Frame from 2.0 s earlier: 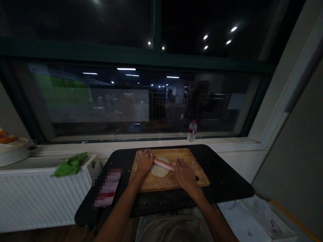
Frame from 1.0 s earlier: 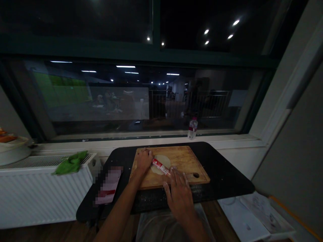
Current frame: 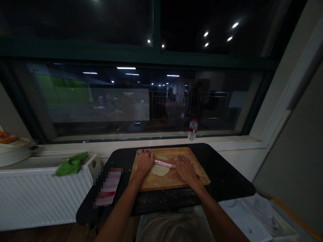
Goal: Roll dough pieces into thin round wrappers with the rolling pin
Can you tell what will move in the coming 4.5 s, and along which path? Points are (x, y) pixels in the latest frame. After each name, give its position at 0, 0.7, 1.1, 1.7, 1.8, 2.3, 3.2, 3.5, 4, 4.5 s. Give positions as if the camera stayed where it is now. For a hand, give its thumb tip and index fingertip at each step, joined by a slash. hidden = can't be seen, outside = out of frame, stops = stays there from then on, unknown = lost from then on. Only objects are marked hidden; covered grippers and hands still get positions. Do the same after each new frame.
wooden rolling pin with red and white label: (164, 163) (163, 167) (164, 163) (164, 164) (164, 165) (163, 166) (164, 163) (163, 166) (161, 169) (162, 166)
right hand: (177, 161)/(175, 158) (167, 179)/(169, 166) (174, 162)/(174, 157) (173, 168)/(173, 159) (172, 172)/(172, 162) (168, 176)/(170, 164) (175, 166)/(174, 161) (173, 174)/(172, 165) (162, 187)/(165, 172) (170, 170)/(172, 162)

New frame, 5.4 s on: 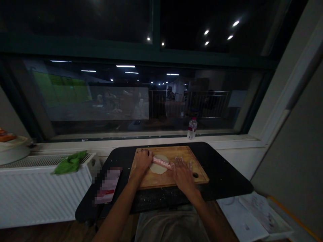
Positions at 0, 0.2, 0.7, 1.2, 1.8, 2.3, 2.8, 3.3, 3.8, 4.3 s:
wooden rolling pin with red and white label: (163, 163) (161, 165) (160, 167) (161, 163) (160, 159) (160, 163) (160, 159) (161, 152) (163, 147) hidden
left hand: (150, 151)/(149, 153) (150, 151)/(149, 154) (150, 151)/(150, 154) (150, 151)/(148, 153) (151, 151)/(149, 154) (149, 151)/(148, 153) (149, 153)/(149, 155) (161, 158)/(159, 158) (166, 172)/(166, 158) (167, 174)/(168, 161)
right hand: (173, 165)/(173, 159) (170, 173)/(171, 164) (163, 180)/(167, 167) (170, 165)/(171, 158) (172, 154)/(171, 150) (171, 167)/(171, 160) (170, 152)/(168, 149) (172, 147)/(174, 154) (177, 145)/(177, 153) unknown

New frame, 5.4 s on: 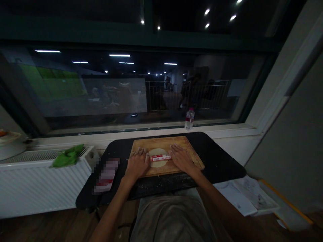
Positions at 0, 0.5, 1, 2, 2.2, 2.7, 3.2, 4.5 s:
wooden rolling pin with red and white label: (160, 158) (160, 163) (161, 165) (160, 159) (159, 162) (161, 166) (160, 154) (157, 143)
left hand: (147, 154)/(147, 150) (149, 163)/(150, 156) (149, 169)/(151, 159) (149, 158)/(150, 153) (150, 162)/(150, 155) (148, 167)/(151, 159) (148, 153)/(142, 144) (155, 167)/(155, 152)
right hand: (170, 151)/(169, 147) (172, 158)/(170, 150) (174, 163)/(171, 153) (170, 154)/(166, 148) (172, 159)/(167, 153) (174, 166)/(167, 159) (174, 155)/(170, 149) (169, 148)/(167, 142)

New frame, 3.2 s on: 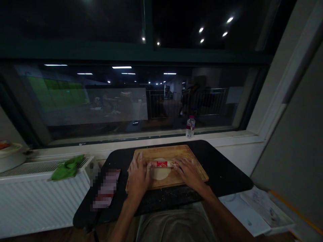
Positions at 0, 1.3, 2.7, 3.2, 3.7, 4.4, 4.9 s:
wooden rolling pin with red and white label: (161, 164) (157, 152) (156, 164) (157, 170) (157, 173) (156, 175) (157, 164)
left hand: (149, 164)/(143, 153) (156, 178)/(156, 162) (145, 161)/(146, 156) (144, 165)/(147, 162) (145, 168)/(147, 163) (145, 172)/(146, 165) (145, 159)/(147, 154)
right hand: (175, 164)/(172, 158) (170, 157)/(168, 151) (167, 156)/(165, 154) (171, 163)/(170, 158) (172, 169)/(172, 161) (173, 174)/(171, 164) (167, 154)/(165, 152)

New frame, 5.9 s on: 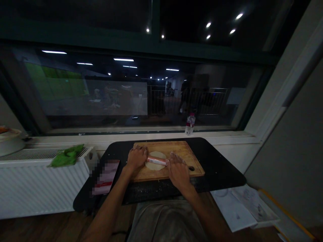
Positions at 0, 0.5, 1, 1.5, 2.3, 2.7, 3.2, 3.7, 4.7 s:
wooden rolling pin with red and white label: (155, 161) (156, 158) (157, 156) (158, 158) (158, 153) (157, 155) (157, 159) (157, 154) (156, 158)
right hand: (168, 160)/(169, 153) (168, 150)/(167, 148) (168, 148)/(167, 144) (170, 153)/(170, 151) (171, 148)/(173, 147) (171, 150)/(173, 145) (168, 161)/(171, 154) (170, 148)/(171, 145) (168, 160)/(169, 153)

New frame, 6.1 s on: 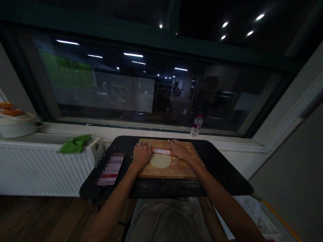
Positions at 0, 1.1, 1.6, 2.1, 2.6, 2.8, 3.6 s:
wooden rolling pin with red and white label: (160, 151) (158, 160) (156, 165) (156, 165) (158, 156) stops
left hand: (149, 144)/(148, 147) (146, 155)/(147, 156) (144, 162)/(147, 158) (144, 161)/(147, 158) (149, 150)/(151, 146) (150, 149)/(152, 147) (163, 168)/(163, 152)
right hand: (170, 146)/(167, 141) (170, 161)/(168, 154) (173, 171)/(167, 160) (171, 170)/(167, 160) (169, 151)/(167, 148) (164, 155)/(165, 147) (163, 169)/(164, 150)

